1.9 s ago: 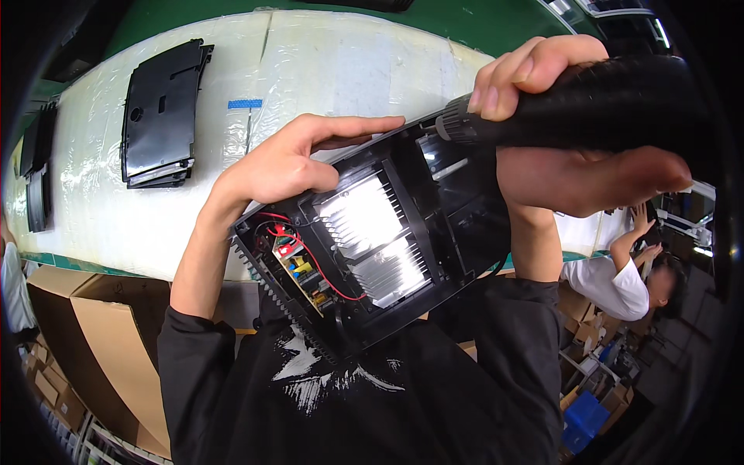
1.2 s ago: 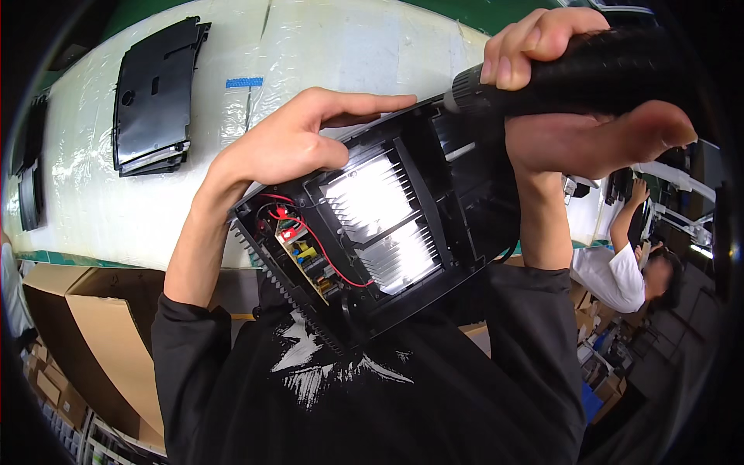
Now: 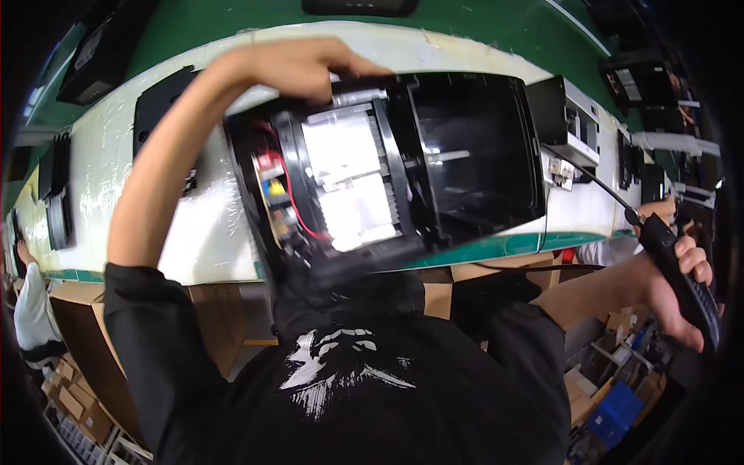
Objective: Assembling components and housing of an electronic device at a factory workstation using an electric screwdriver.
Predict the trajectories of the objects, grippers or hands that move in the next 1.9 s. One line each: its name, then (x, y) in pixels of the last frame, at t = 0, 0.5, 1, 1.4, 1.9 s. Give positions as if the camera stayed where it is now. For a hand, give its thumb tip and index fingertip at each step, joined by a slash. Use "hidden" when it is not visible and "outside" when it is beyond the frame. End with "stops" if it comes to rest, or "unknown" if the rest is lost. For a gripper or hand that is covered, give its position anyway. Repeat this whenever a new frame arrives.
black device housing with heat sinks and power cord: (389, 174) (421, 138) (431, 153) (406, 142) (415, 163)
black electric screwdriver: (668, 258) (643, 261) (647, 176) (625, 170) hidden
left hand: (315, 98)/(387, 78) (440, 40)/(462, 61) (499, 126)/(522, 123) (484, 261)/(519, 217) (437, 285)/(483, 269)
right hand: (693, 345)/(698, 272) (663, 318)/(660, 253) (690, 184)/(665, 153) (662, 158)/(642, 145) unknown

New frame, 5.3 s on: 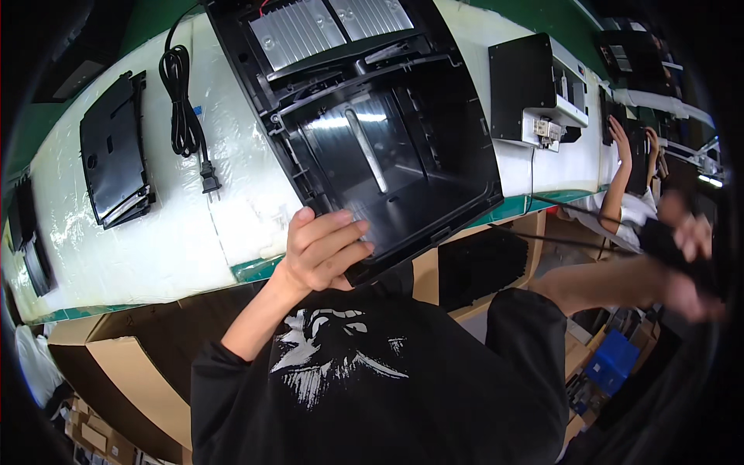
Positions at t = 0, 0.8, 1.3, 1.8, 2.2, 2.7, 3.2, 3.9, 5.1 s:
black device housing with heat sinks and power cord: (355, 116) (384, 102) (388, 106) (392, 99) (381, 90) (355, 108) (347, 100) (333, 108) hidden
black electric screwdriver: (674, 250) (563, 362) (488, 355) (466, 388) (480, 390) (645, 271) (553, 160) (557, 171) (557, 171)
left hand: (365, 283)/(366, 238) (386, 258)/(377, 235) (386, 261)/(377, 236) (403, 263)/(381, 243) (398, 257)/(382, 238) (342, 278)/(333, 263) (218, 125)/(187, 84) (273, 153)/(236, 100) outside

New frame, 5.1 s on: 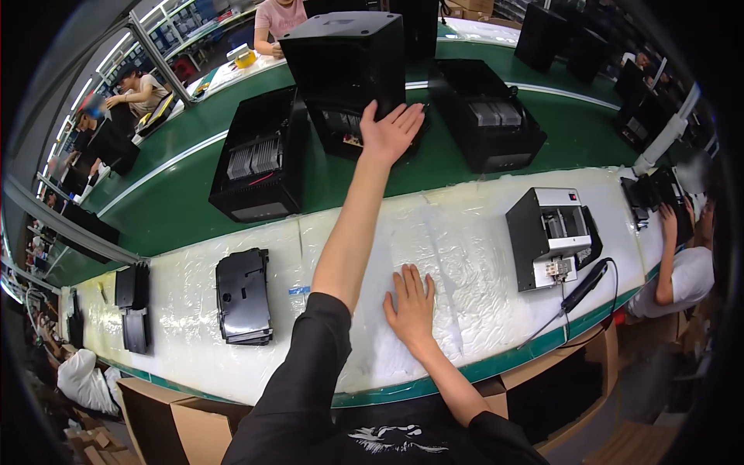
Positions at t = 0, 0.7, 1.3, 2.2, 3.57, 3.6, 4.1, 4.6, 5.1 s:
black device housing with heat sinks and power cord: (259, 155) (267, 155) (322, 210) (342, 285) (350, 295) stops
left hand: (372, 104)/(400, 102) (263, 194)/(263, 173) (350, 249)/(352, 224) (354, 356)/(357, 342) (413, 352)/(412, 334) (411, 352)/(411, 335) (405, 353)/(406, 341) (411, 354)/(413, 343) (419, 365)/(420, 354)
right hand: (390, 296)/(398, 277) (388, 293)/(394, 275) (406, 285)/(408, 272) (366, 242)/(368, 230) (438, 347)/(455, 354) (438, 347)/(455, 352) (435, 345)/(452, 346) (440, 344)/(445, 345) (448, 357)/(457, 359)

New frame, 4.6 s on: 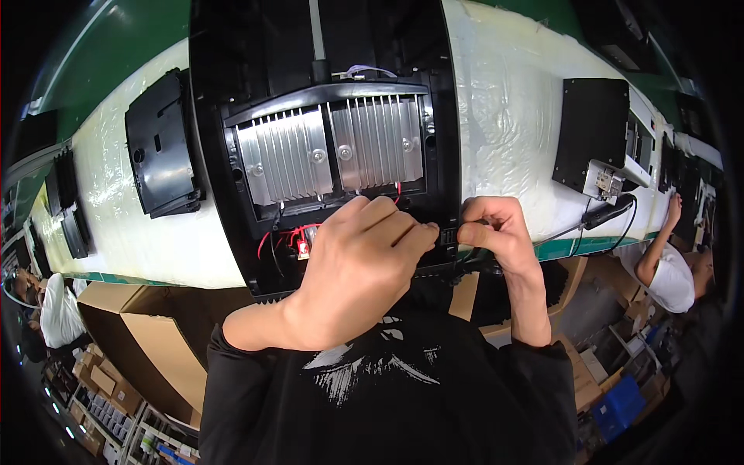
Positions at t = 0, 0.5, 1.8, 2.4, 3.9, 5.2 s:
black device housing with heat sinks and power cord: (328, 128) (328, 128) (328, 128) (328, 128) (328, 128) (348, 136)
black plastic panel: (160, 142) (160, 142) (352, 115) (351, 17) (326, 86) (370, 84)
left hand: (416, 245)/(424, 231) (425, 265)/(431, 251) (314, 262)/(252, 152) (175, 95)/(142, 45) (179, 120)/(157, 86) (335, 94)/(330, 77)
right hand: (456, 232)/(462, 234) (460, 250)/(470, 257) (580, 316)/(571, 119) (476, 91)/(501, 54) (413, 76)/outside (629, 224)/(634, 230)

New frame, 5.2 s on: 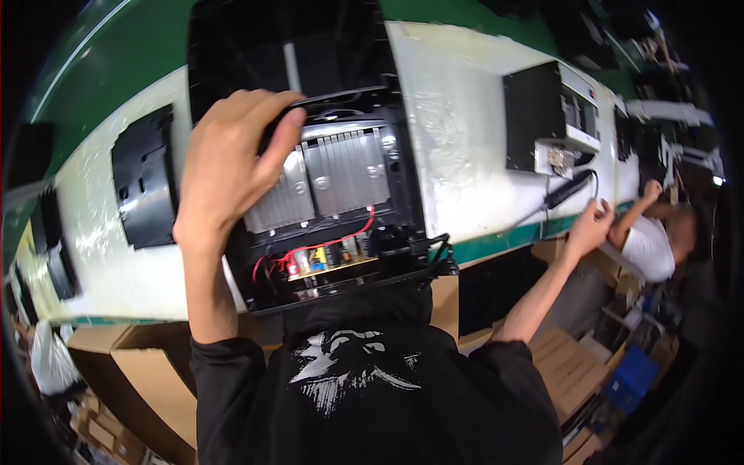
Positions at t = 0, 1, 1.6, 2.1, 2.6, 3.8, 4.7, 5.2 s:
black electric screwdriver: (567, 189) (656, 264) (649, 219) (654, 167) hidden (541, 324) (608, 351) (648, 252)
black device housing with heat sinks and power cord: (312, 151) (298, 138) (288, 145) (324, 150) (344, 156) (347, 167) (352, 156) (334, 144)
black plastic panel: (325, 105) (347, 96) stops
left hand: (298, 116)/(292, 103) (210, 204)/(174, 139) (225, 238)/(184, 163) (261, 236)/(210, 164) (263, 231)/(226, 146) (271, 235)/(229, 150) (279, 234)/(239, 143) (264, 234)/(222, 150)
right hand: (590, 197)/(597, 202) (680, 312)/(676, 282) (679, 272)/(667, 223) (678, 130)/(671, 117) unknown

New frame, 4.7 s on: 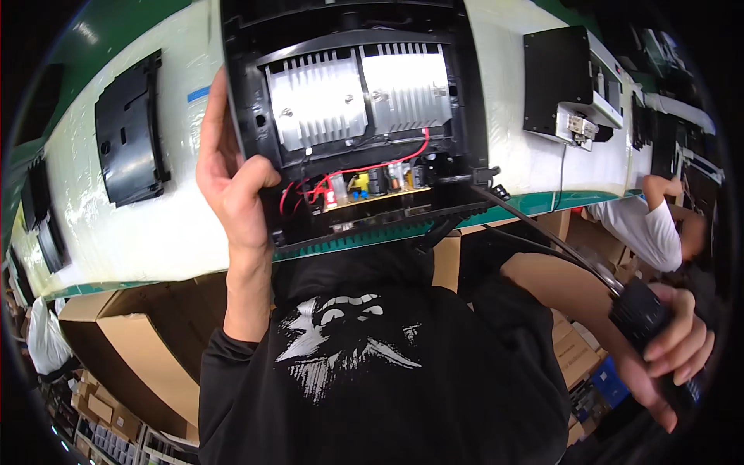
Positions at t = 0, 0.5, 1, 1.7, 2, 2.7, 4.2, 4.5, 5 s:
black electric screwdriver: (649, 323) (674, 231) (665, 210) (691, 244) (681, 351) (501, 362) (460, 347) (448, 348) (403, 362)
black device housing with heat sinks and power cord: (355, 87) (338, 78) (333, 80) (354, 87) (377, 83) (366, 84) (362, 87) (365, 85) (353, 87)
left hand: (266, 172)/(226, 74) (249, 173)/(207, 84) (245, 180)/(199, 91) (286, 177)/(232, 86) (320, 167)/(267, 73) (318, 158)/(268, 77) (321, 157)/(269, 77) (326, 155)/(272, 76) (330, 151)/(270, 76)
right hand: (651, 432)/(681, 371) (693, 310)/(690, 228) (698, 275)/(686, 210) unknown

